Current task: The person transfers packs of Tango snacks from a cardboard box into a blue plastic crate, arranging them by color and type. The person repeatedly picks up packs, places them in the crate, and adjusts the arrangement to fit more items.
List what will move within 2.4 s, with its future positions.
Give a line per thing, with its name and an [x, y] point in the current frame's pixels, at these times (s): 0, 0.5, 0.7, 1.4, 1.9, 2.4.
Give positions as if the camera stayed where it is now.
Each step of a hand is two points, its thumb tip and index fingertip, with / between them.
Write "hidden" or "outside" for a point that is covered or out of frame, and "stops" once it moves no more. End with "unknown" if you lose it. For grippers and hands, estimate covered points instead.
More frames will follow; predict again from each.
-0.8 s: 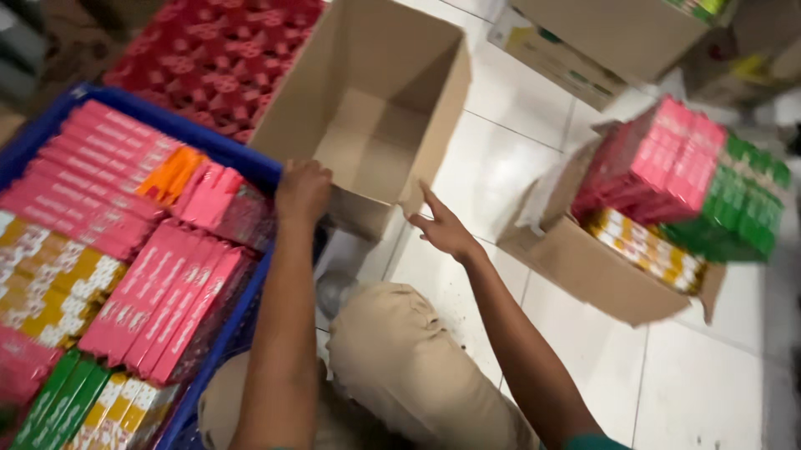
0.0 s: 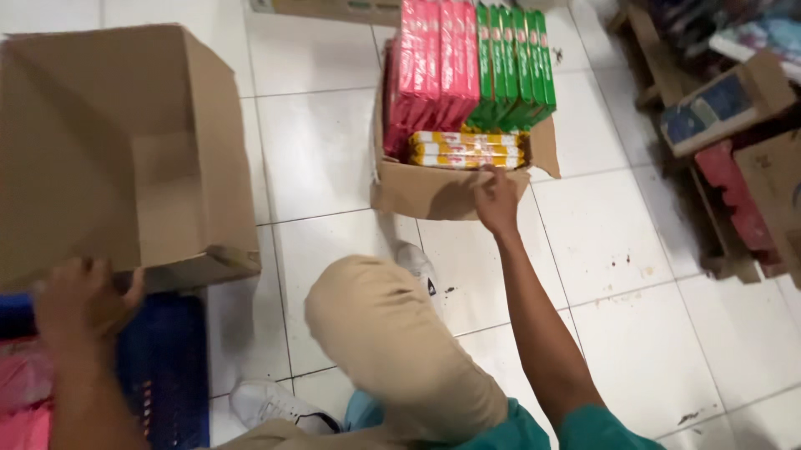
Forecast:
cardboard box filled with pink, green and yellow snack packs: [463, 125] [467, 114] [470, 108] [433, 144] [352, 198] [304, 223]
left hand: [139, 272]/[100, 280] [362, 175]/[341, 151] [396, 130]/[381, 119] [357, 188]/[343, 163] [297, 248]/[279, 228] [252, 277]/[235, 259]
right hand: [477, 188]/[481, 170] [524, 145]/[528, 136] [516, 147]/[520, 138] [496, 174]/[494, 158] [440, 197]/[433, 181] [413, 210]/[400, 190]

